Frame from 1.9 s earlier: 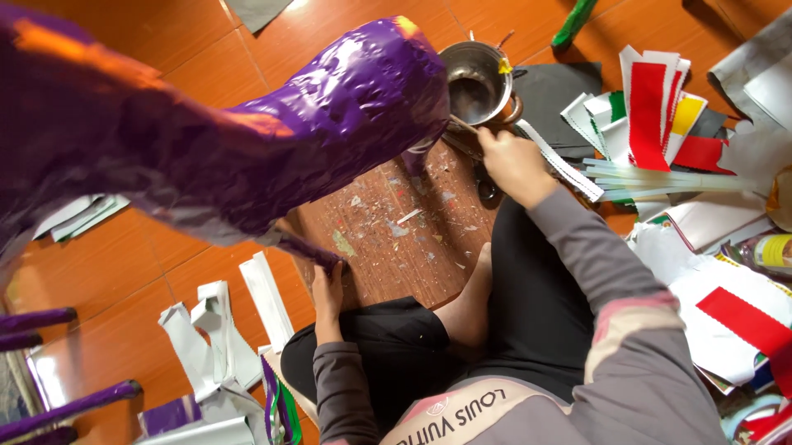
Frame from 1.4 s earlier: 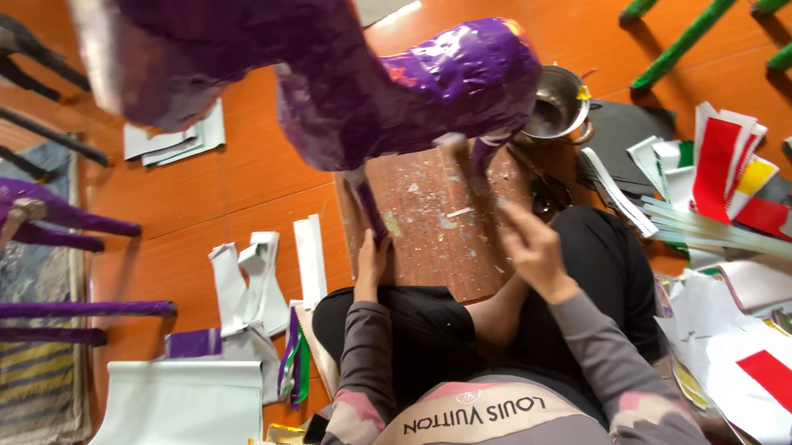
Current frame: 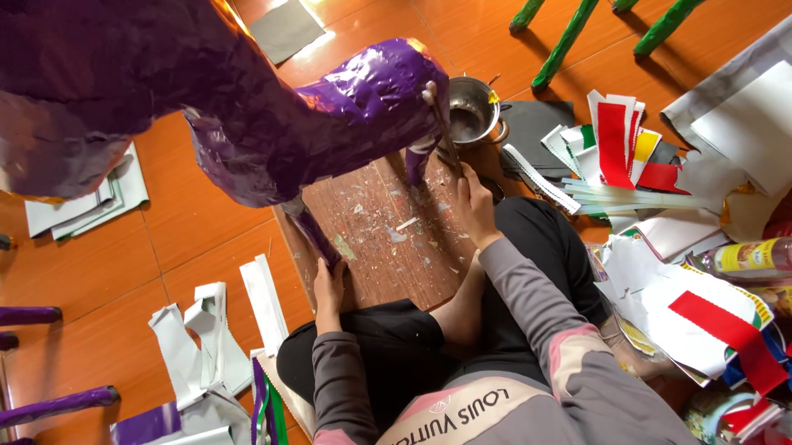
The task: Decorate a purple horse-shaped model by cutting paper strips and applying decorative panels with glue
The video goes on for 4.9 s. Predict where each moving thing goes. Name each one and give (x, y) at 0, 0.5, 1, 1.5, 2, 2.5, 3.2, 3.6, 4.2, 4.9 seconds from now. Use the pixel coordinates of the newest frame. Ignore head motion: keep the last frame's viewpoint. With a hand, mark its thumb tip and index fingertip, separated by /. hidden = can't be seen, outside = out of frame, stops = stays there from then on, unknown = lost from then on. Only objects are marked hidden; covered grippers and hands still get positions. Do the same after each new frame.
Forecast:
wooden glue stick: (442, 131) (357, 198) (362, 188) (443, 172) (340, 199) (480, 108) (464, 135) stops
wooden glue stick: (445, 127) (360, 195) (367, 184) (357, 189) (347, 194) (487, 104) (467, 132) stops
left hand: (343, 260)/(329, 260) (345, 261)/(332, 263) (345, 261)/(333, 262) (342, 262)/(331, 260) (341, 262)/(329, 259) (340, 260)/(329, 257) (339, 267)/(311, 260) (438, 302)/(434, 309) stops
right hand: (460, 179)/(458, 163) (374, 234)/(374, 226) (383, 220)/(382, 213) (447, 192)/(452, 180) (371, 229)/(369, 222) (498, 144)/(496, 139) (498, 214)/(495, 198) (551, 237)/(547, 217) (673, 273)/(670, 265) (610, 340)/(621, 333)

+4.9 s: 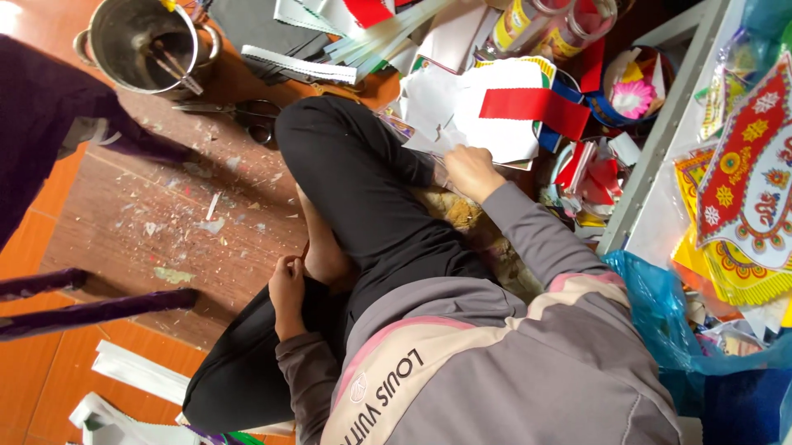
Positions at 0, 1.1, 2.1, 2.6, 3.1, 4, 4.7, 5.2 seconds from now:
white shaped paper sheet: (476, 109) (378, 136) (442, 22) (456, 76) stops
clear plastic sleeve: hidden (316, 237) (342, 209) (342, 209) (322, 216) (321, 213) (198, 275) (214, 258)
yellow and purple floral panel with white back: hidden (321, 234) (333, 214) (333, 214) (325, 215) (323, 217) (171, 374) outside
green and yellow patterned panel: hidden hidden (437, 47) (419, 36) (424, 25) stops
left hand: (297, 260)/(296, 259) (287, 273)/(271, 258) (279, 265)/(275, 254) (286, 266)/(275, 254) (299, 261)/(275, 247) (280, 247)/(286, 237) (161, 425)/(178, 409) outside
right hand: (449, 179)/(454, 167) (324, 196)/(310, 189) (491, 50)/(470, 17) (438, 136)/(439, 97) (358, 159)/(371, 135) (379, 125)/(382, 122) (211, 154)/(226, 160) (218, 169)/(197, 148)

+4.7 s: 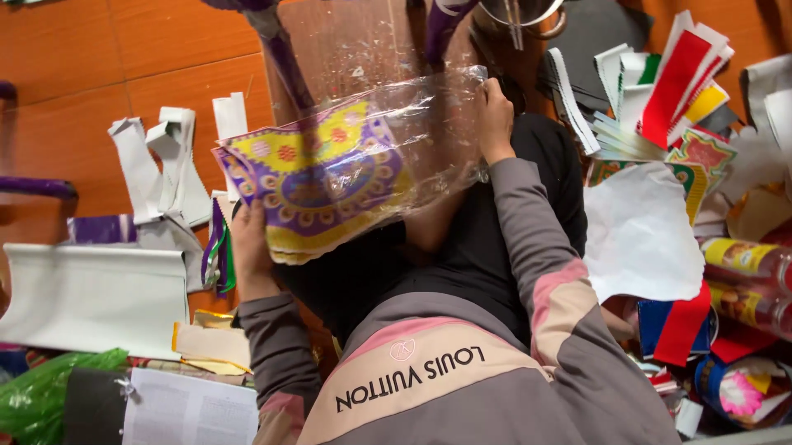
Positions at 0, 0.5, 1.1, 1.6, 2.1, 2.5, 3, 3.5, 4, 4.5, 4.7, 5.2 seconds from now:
wooden glue stick: (514, 22) (514, 22) (514, 22) (514, 22) (514, 22) (514, 22) (514, 22) outside (529, 3) (484, 111) (425, 107) (424, 127)
clear plastic sleeve: (390, 146) (398, 145) (409, 146) stops
yellow and purple floral panel with white back: (316, 183) (260, 224) (406, 135) (408, 125) (404, 114) (600, 105) (754, 148) stops
purple panel stack with red and gold crown motif: hidden hidden hidden hidden (395, 162) (408, 134) (410, 124) (417, 128) (411, 123) (400, 125) stops
left hand: (260, 199)/(273, 201) (222, 246)/(221, 253) (352, 142)/(361, 144) (354, 143)/(366, 140) (351, 141)/(360, 141) (374, 160)/(359, 150) (371, 164)/(347, 135) (369, 153)/(348, 132) (364, 158)/(340, 132) (403, 176)/(377, 143) (408, 178)/(377, 144) (411, 184)/(380, 148)
right hand: (481, 88)/(483, 102) (460, 97)/(472, 71) (504, 125)/(502, 94) (365, 181)/(366, 133) (407, 152)/(400, 138) (679, 150)/(663, 168) (643, 172)/(640, 174) (508, 41)/(528, 14) (557, 31)/(551, 22) (510, 132)/(499, 124) (458, 131)/(445, 115) (456, 140)/(445, 135)

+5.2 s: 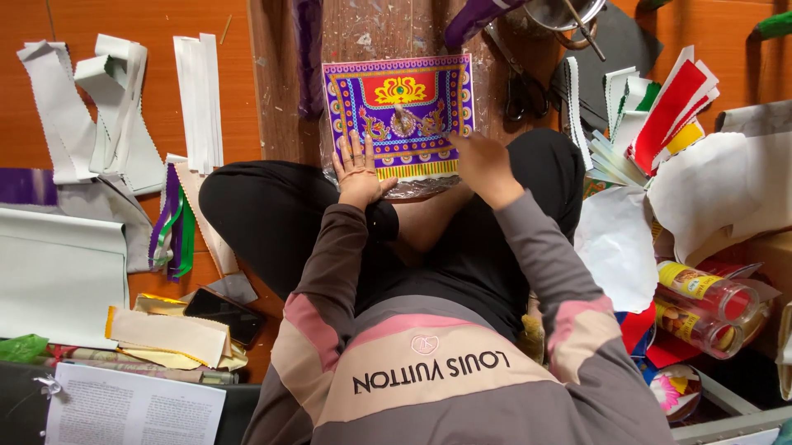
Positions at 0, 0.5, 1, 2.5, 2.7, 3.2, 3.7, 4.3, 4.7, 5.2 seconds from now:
wooden glue stick: (427, 126) (454, 164) (441, 136) hidden (565, 18) stops
left hand: (398, 181)/(369, 136) (397, 180)/(368, 136) (396, 179)/(366, 134) (389, 209)/(390, 202) (397, 216)/(399, 211) (395, 205)/(398, 196) (402, 195)/(385, 199) (397, 197)/(381, 202) (393, 202)/(385, 199) (396, 208)/(389, 203)
right hand: (461, 147)/(448, 139) (481, 194)/(473, 189) (478, 163)/(464, 150) (476, 130)/(480, 96) (513, 81)/(532, 38) (533, 100)/(529, 98) (605, 339)/(602, 341) (589, 406)/(578, 408) (545, 387)/(539, 384) (550, 395)/(552, 394)

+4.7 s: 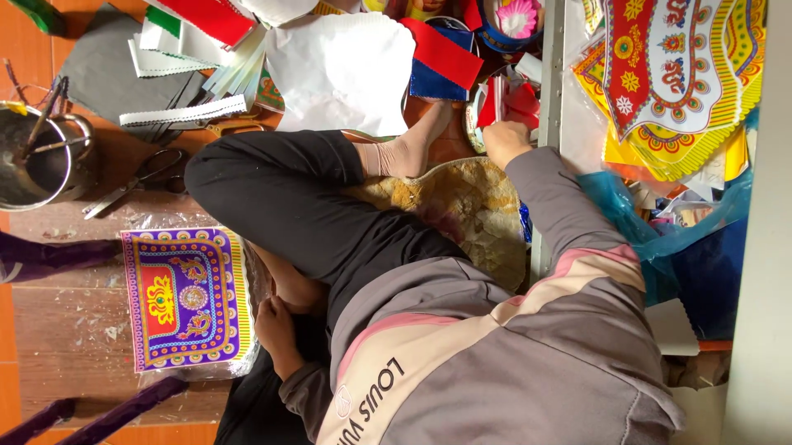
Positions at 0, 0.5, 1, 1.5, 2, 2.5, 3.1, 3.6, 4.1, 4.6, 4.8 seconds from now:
small white-backed paper cutout: hidden hidden hidden hidden (496, 122) (504, 121) (482, 127) (511, 90) (285, 196) (183, 409) (195, 408)
left hand: (275, 297)/(276, 300) (277, 297)/(277, 299) (274, 297)/(276, 298) (274, 299)/(276, 299) (275, 297)/(279, 297) (278, 297)/(280, 297) (280, 296)/(279, 297) (281, 297)/(280, 296) (266, 301)/(264, 289) (192, 393)/(193, 381) (179, 440)/(181, 420)
right hand: (496, 142)/(495, 144) (508, 133)/(509, 130) (489, 141)/(485, 127) (496, 145)/(492, 149) (502, 113)/(493, 117) (516, 106)/(517, 113) (465, 133)/(494, 111) (507, 120)/(507, 120) (285, 199)/(273, 188) (229, 424)/(205, 444) outside

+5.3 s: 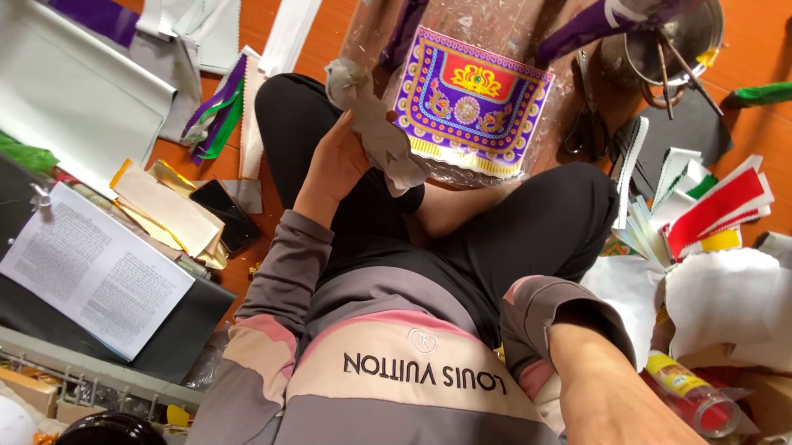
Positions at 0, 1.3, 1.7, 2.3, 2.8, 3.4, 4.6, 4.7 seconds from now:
small white-backed paper cutout: (375, 126) (381, 139) (429, 120) (454, 134) (474, 115) (478, 111) stops
bunch of grey-white paper cutouts: hidden (375, 159) (256, 200) hidden hidden hidden hidden hidden
left hand: (357, 116)/(360, 104) (379, 163)/(381, 130) (249, 191)/(250, 177) (463, 95)/(458, 101) (488, 80)/(494, 77) (488, 77)/(489, 73) (479, 131)/(490, 102) (478, 134)/(488, 103)
right hand: (425, 209)/(420, 201) (405, 163)/(408, 161) (442, 144)/(447, 125) (468, 154)/(472, 139) (471, 140)/(472, 139) (474, 137)/(478, 139) (456, 154)/(462, 142) (452, 164)/(458, 151)

